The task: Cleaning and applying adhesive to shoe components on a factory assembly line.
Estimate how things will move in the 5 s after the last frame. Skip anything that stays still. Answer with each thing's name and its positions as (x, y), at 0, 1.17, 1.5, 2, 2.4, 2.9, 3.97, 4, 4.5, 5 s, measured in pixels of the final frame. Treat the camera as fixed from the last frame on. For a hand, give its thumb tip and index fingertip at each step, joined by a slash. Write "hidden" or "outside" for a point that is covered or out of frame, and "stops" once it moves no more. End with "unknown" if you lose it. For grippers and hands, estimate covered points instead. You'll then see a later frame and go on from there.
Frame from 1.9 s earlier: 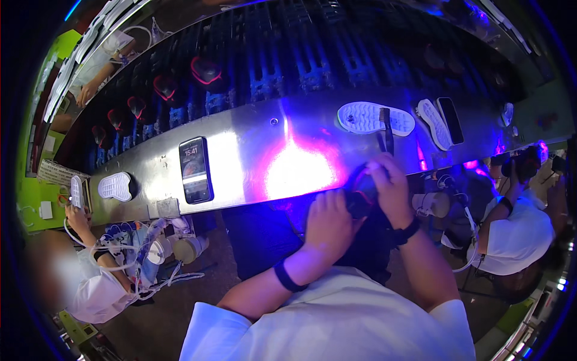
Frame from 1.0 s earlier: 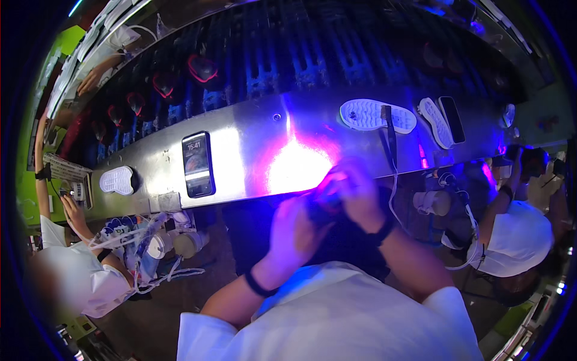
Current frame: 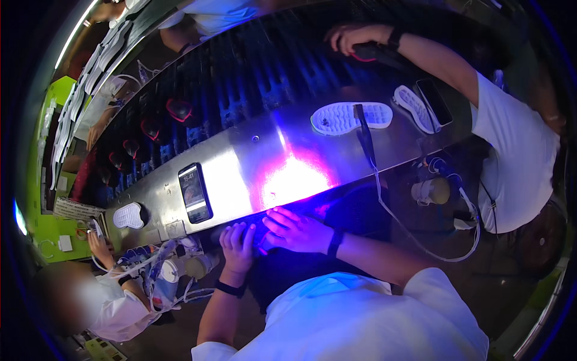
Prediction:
black shoe upper with red trim: (260, 236) (334, 209) (277, 231) (262, 174) (274, 176) (282, 189) (291, 207) (291, 207) (294, 206) (296, 202)
glue brush with hose: (363, 130) (363, 130) (363, 130) (363, 133) (363, 131) (389, 137) (332, 186) (332, 186) (347, 217) (355, 213)
left hand: (265, 242)/(251, 224) (333, 222)/(339, 205) (280, 239)/(277, 223) (275, 181)/(236, 165) (294, 232)/(312, 209) (315, 197)/(281, 150) (307, 245)/(303, 221) (308, 245)/(304, 222) (307, 243)/(306, 216) (327, 239)/(310, 205)
right hand: (278, 241)/(269, 233) (350, 214)/(350, 208) (296, 233)/(287, 224) (371, 159)/(380, 142) (365, 151)/(366, 141) (393, 152)/(391, 144) (337, 195)/(337, 183) (337, 197)/(337, 185) (352, 224)/(347, 212) (362, 225)/(357, 212)

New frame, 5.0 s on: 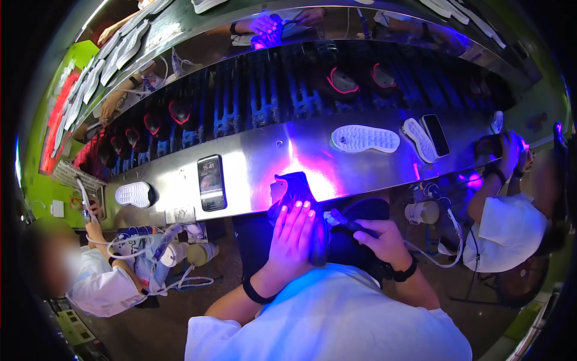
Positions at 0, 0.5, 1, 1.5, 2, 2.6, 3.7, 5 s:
black shoe upper with red trim: (298, 208) (313, 202) (329, 182) (318, 154) (302, 169) (317, 197) (305, 201) (315, 205)
glue brush with hose: (350, 225) (362, 228) (382, 219) (380, 176) (361, 169) (359, 178) (370, 221) (371, 189)
left hand: (321, 244)/(311, 211) (333, 223)/(322, 193) (354, 199)/(337, 160) (344, 176)/(322, 132) (303, 200)/(289, 146) (325, 237)/(317, 178) (305, 200)/(300, 179) (297, 201)/(333, 207)
right hand: (355, 236)/(352, 224) (366, 240)/(362, 227) (382, 231)/(386, 215) (382, 186)/(383, 167) (358, 180)/(358, 164) (362, 191)/(358, 173) (379, 230)/(375, 214) (366, 200)/(362, 182)

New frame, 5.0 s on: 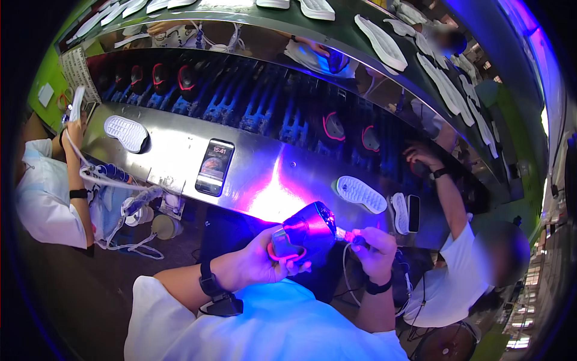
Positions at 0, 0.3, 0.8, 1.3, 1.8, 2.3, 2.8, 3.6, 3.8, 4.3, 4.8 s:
black shoe upper with red trim: (305, 235) (312, 238) (281, 116) (247, 92) stops
glue brush with hose: (350, 237) (354, 248) (355, 226) (372, 210) (366, 209) (361, 207) (361, 213) (320, 225) (318, 232) (320, 237) (331, 257)
black shoe upper with red trim: (334, 126) (334, 126) (334, 126) (334, 126) (313, 106) (286, 104) stops
black shoe upper with red trim: (371, 139) (371, 139) (371, 139) (371, 139) (371, 139) (374, 139) (374, 178) (291, 228) (290, 227) (295, 227) (317, 229)
left hand: (286, 223)/(316, 242) (294, 216)/(315, 228) (292, 109)/(279, 100) (307, 93)/(307, 82) (307, 93)/(296, 90) (346, 119)/(341, 110) (311, 149)/(309, 142) (284, 260)/(292, 241) (283, 258)/(293, 243) (290, 261)/(299, 242) (311, 258)/(319, 230)
right hand: (347, 246)/(352, 231) (342, 249)/(346, 236) (350, 244)/(356, 230) (364, 222)/(368, 211) (359, 222)/(366, 210) (352, 220)/(362, 209) (354, 229)/(358, 218) (320, 235)/(321, 228) (317, 241)/(318, 233) (323, 248)/(321, 240) (331, 266)/(329, 257)

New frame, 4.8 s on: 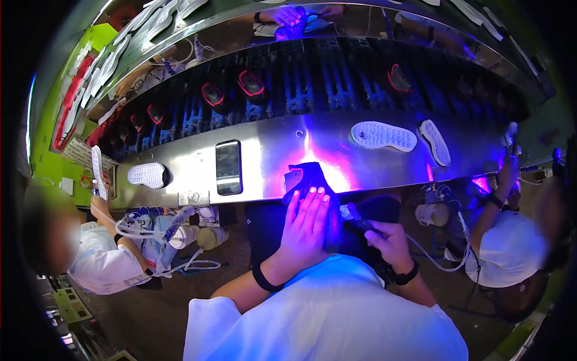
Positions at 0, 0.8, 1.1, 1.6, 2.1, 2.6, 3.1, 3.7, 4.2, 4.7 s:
glue brush with hose: (362, 223) (395, 209) (395, 178) (387, 161) (384, 176) (377, 204) (388, 211) (402, 202) (391, 178) (374, 189)
black shoe upper with red trim: (312, 199) (347, 164) (333, 144) (323, 153) (353, 176) (350, 178) (335, 171) (345, 184) (327, 181) (316, 184)
left hand: (334, 232)/(327, 198) (369, 194)/(353, 151) (360, 175)/(347, 129) (324, 198)/(318, 143) (349, 224)/(345, 169) (345, 195)/(343, 177) (338, 185)/(330, 169) (328, 172)/(339, 181) (311, 178)/(336, 187) (309, 179)/(345, 191)
right hand: (365, 234)/(361, 223) (398, 225)/(402, 209) (399, 194)/(399, 175) (385, 175)/(383, 162) (389, 189)/(384, 176) (382, 216)/(380, 203) (394, 220)/(393, 207) (408, 216)/(408, 199) (401, 192)/(397, 171) (377, 198)/(376, 180)

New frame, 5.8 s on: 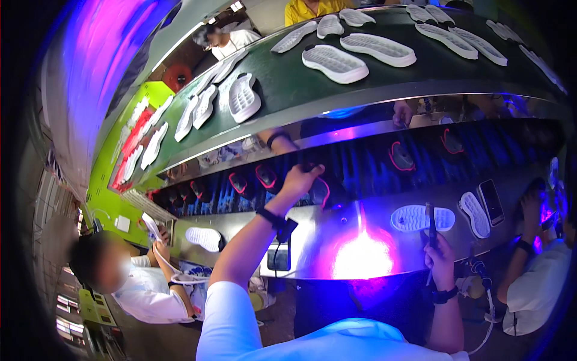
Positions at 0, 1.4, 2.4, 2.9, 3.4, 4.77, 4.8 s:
glue brush with hose: (432, 228) (428, 225) (430, 223) (437, 236) (413, 258) (391, 276) (391, 280)
black shoe upper with red trim: (313, 182) hidden (285, 174) stops
black shoe upper with red trim: (401, 156) (351, 158) (345, 163) stops
black shoe upper with red trim: (452, 142) (452, 142) (365, 247) (350, 253) (341, 281) (351, 279) (351, 279)
left hand: (323, 168)/(312, 169) (379, 140)/(374, 127) (358, 245)/(335, 211) (360, 271)/(375, 265) (367, 299)/(349, 274) (358, 306)/(358, 289) (358, 306)/(358, 288)
right hand: (428, 247)/(428, 234) (422, 245)/(428, 230) (425, 237)/(430, 224) (434, 253)/(438, 238) (413, 269)/(414, 258) (393, 284)/(392, 275) (394, 288)/(393, 279)

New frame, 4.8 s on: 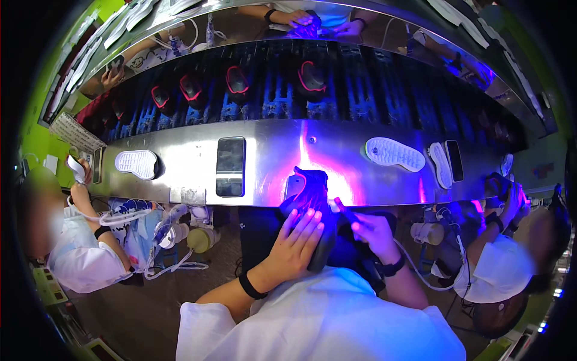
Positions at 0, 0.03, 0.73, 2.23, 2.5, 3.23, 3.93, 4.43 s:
glue brush with hose: (350, 215) (350, 220) (375, 242) (405, 181) (404, 190) (395, 201) (390, 228) (408, 229)
black shoe upper with red trim: (312, 211) (313, 212) (331, 205) (354, 198) (355, 205) (359, 213) (343, 204) (353, 197)
left hand: (316, 248)/(319, 225) (317, 248)/(319, 224) (351, 230)/(355, 199) (350, 237)/(353, 177) (362, 248)/(363, 194) (368, 224)/(361, 197) (352, 210)/(341, 184) (368, 195)/(353, 177)
right hand: (354, 225)/(350, 215) (355, 229)/(351, 219) (376, 253)/(369, 241) (409, 195)/(406, 179) (407, 204)/(403, 188) (397, 214)/(396, 199) (394, 241)/(391, 226) (414, 242)/(413, 228)

